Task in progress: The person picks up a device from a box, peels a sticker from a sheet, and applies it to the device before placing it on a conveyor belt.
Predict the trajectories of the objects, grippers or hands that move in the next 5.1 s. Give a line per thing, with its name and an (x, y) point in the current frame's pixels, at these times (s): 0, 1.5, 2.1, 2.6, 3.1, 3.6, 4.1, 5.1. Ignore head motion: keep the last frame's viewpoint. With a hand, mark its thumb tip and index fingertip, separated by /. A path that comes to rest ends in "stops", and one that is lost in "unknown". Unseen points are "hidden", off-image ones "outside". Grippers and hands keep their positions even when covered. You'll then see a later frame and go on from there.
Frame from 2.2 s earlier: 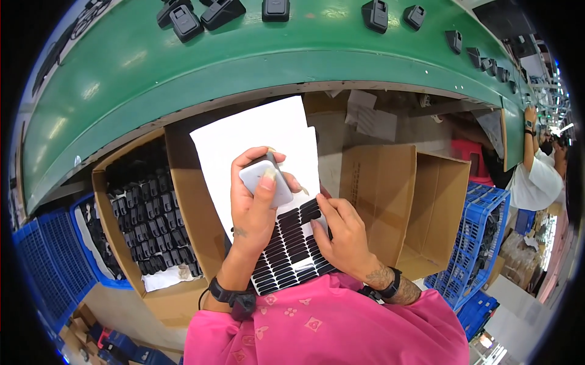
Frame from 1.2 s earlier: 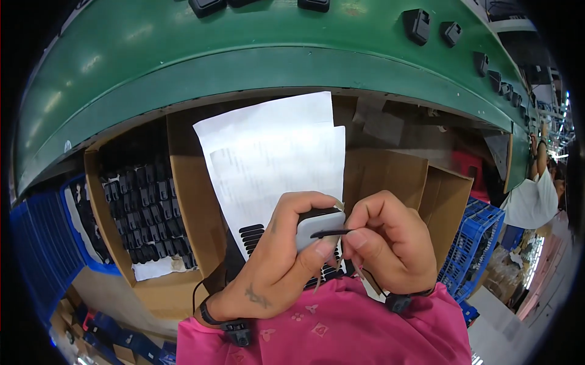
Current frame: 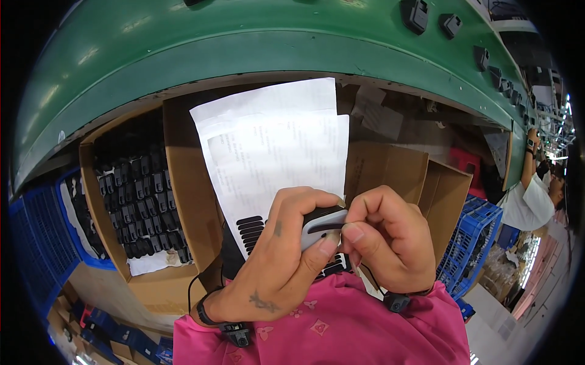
black charger dock with grey base: (322, 228) (287, 220) (301, 233) (221, 205) (229, 207) (223, 244) (260, 246) (286, 236)
white sheet of black stickers: (277, 182) (277, 182) (277, 182) (289, 193) (291, 187) (286, 184) stops
black strip sticker: (326, 227) (283, 203) (255, 221) (231, 236) hidden hidden hidden hidden
black strip sticker: hidden hidden hidden hidden hidden (291, 213) (302, 199) (318, 238)
left hand: (334, 239)/(327, 205) (302, 217)/(292, 184) (289, 250)/(293, 179) (146, 214)/(226, 165) (234, 240)/(236, 170) (257, 260)/(252, 212) (288, 262)/(290, 209) (305, 246)/(296, 214)
right hand: (349, 226)/(352, 223) (340, 193)/(346, 199) (322, 246)/(325, 218) (276, 232)/(270, 209) (272, 241)/(266, 228) (311, 222)/(312, 217) (329, 204)/(327, 186) (347, 231)/(348, 234)

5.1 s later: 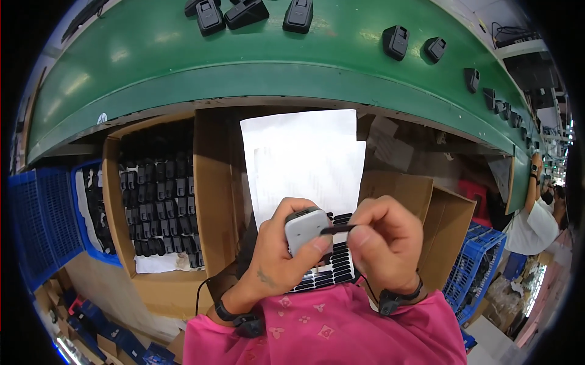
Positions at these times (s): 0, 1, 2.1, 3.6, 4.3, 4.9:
black charger dock with grey base: (307, 232) (319, 235) (317, 236) (316, 234) (276, 261) (160, 249)
black strip sticker: (336, 229) (319, 230) (317, 232) (320, 230) (274, 243) hidden
left hand: (323, 240)/(317, 214) (331, 243)/(324, 217) (331, 243)/(321, 216) (327, 238)/(325, 226) (248, 237)/(286, 239) (168, 246)/(163, 248)
right hand: (360, 223)/(361, 228) (339, 232)/(340, 229) (337, 229)/(339, 229) (336, 219)/(339, 228) (298, 253)/(289, 238) (383, 193)/(382, 181)

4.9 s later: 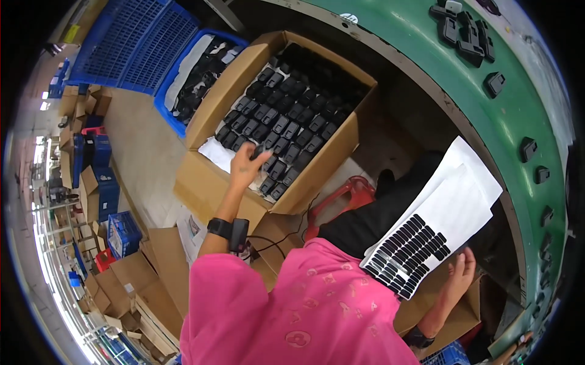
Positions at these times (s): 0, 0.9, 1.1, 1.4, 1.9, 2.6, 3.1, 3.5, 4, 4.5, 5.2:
black charger dock with grey base: hidden (454, 3) (454, 3) (454, 3) (478, 25) (506, 62) (521, 89) (512, 62) (451, 194) (441, 203) (451, 231)
white sheet of black stickers: (437, 219) (429, 223) (427, 218) (428, 210) (425, 204) (427, 208) (428, 205) (440, 206) (445, 204) (442, 203) (482, 216)
black charger dock with grey base: (434, 29) (434, 29) (434, 29) (467, 44) (531, 125) stops
black charger dock with grey base: hidden (468, 51) (468, 51) (472, 67) (536, 144) stops
black charger dock with grey base: hidden hidden hidden hidden (490, 78) (538, 139) stops
left hand: (271, 156)/(259, 152) (329, 124)/(323, 111) (452, 79)/(455, 31) (483, 69)/(471, 34) (478, 32)/(465, 9) (537, 107)/(536, 90) (512, 85)/(518, 83) (511, 52)/(502, 38) (463, 221)/(468, 181) (454, 207)/(455, 177) (465, 238)/(472, 210)
right hand: (465, 256)/(467, 249) (435, 258)/(444, 250) (432, 249)/(438, 242) (433, 240)/(437, 234) (433, 233)/(437, 226) (436, 233)/(436, 228) (436, 236)/(440, 230) (444, 239)/(451, 231) (439, 236)/(456, 228) (432, 232)/(442, 228) (477, 263)/(477, 262)

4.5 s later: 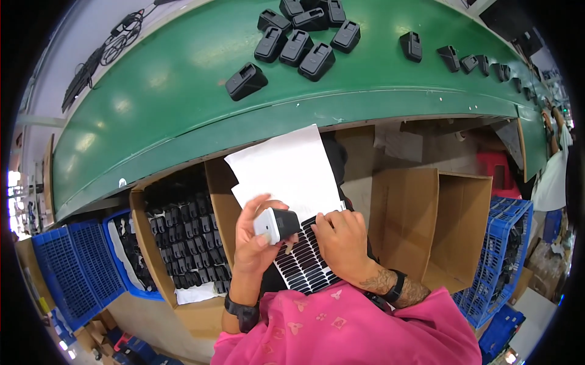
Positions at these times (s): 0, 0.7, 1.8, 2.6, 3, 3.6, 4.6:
black charger dock with grey base: (276, 225) (302, 238) (331, 254) (329, 254) (326, 254) (325, 252) (265, 232)
white sheet of black stickers: (297, 205) (292, 218) stops
black strip sticker: hidden (334, 242) (325, 253) (322, 252) (320, 251) (321, 248) (268, 256)
left hand: (265, 238)/(264, 196) (308, 240)/(297, 207) (333, 262)/(326, 230) (334, 265)/(326, 231) (332, 264)/(323, 230) (331, 262)/(322, 230) (272, 236)/(279, 209)
right hand: (319, 228)/(321, 218) (351, 240)/(353, 236) (343, 250)/(348, 244) (341, 249)/(349, 243) (339, 248)/(346, 243) (339, 245)/(346, 240) (311, 217)/(305, 202)

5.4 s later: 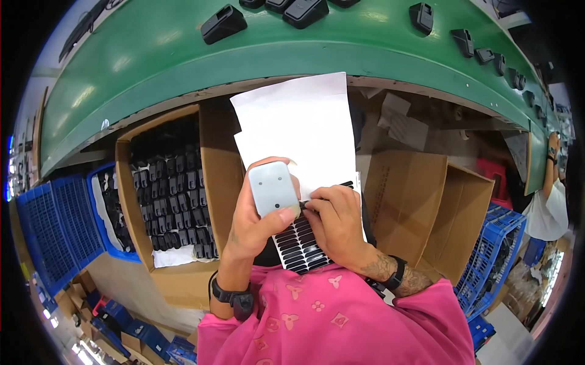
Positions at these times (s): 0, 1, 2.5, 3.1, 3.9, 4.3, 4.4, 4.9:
black charger dock with grey base: (273, 191) (302, 214) (334, 228) (331, 228) (329, 224) (321, 221) (314, 221) (156, 228)
white sheet of black stickers: (303, 178) (304, 168) (304, 168) (304, 168) (304, 168) (304, 168) (304, 168) (315, 169)
black strip sticker: (305, 204) (330, 183) (337, 223) (334, 222) (332, 219) (321, 206) (314, 207) hidden
left hand: (289, 210)/(284, 161) (319, 232)/(322, 182) (348, 240)/(340, 193) (347, 240)/(337, 192) (341, 229)/(331, 184) (333, 229)/(328, 183) (331, 231)/(323, 183) (172, 229)/(159, 220)
right hand: (314, 213)/(314, 204) (350, 188)/(349, 189) (361, 225)/(361, 222) (355, 224)/(360, 219) (352, 211)/(360, 212) (358, 193)/(350, 210) (350, 195)/(343, 209) (369, 167)/(366, 171)

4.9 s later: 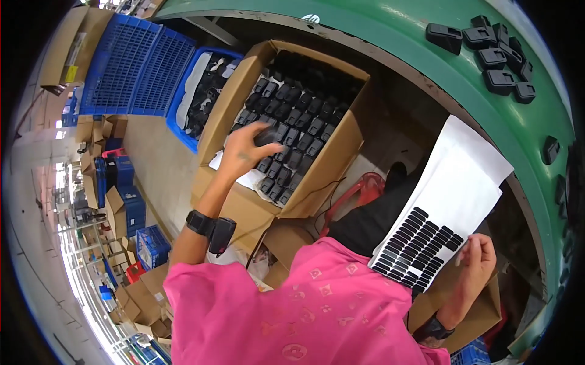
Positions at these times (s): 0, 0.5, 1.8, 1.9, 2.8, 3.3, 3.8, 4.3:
black charger dock with grey base: (266, 138) (260, 178) hidden hidden hidden hidden hidden hidden
black charger dock with grey base: (444, 37) (444, 37) (444, 37) (437, 26) (436, 234) (442, 259) stops
white sheet of black stickers: (441, 208) (443, 210) (433, 207) (433, 205) (454, 212) stops
left hand: (283, 151)/(274, 133) (262, 186)/(260, 176) (450, 45)/(454, 10) (448, 43)/(453, 13) (450, 244)/(460, 218) (450, 271)/(465, 248) stops
right hand: (476, 238)/(471, 239) (481, 246)/(476, 247) (450, 245)/(466, 233) (449, 245)/(466, 234) (473, 273)/(472, 276) (470, 272)/(472, 271) unknown

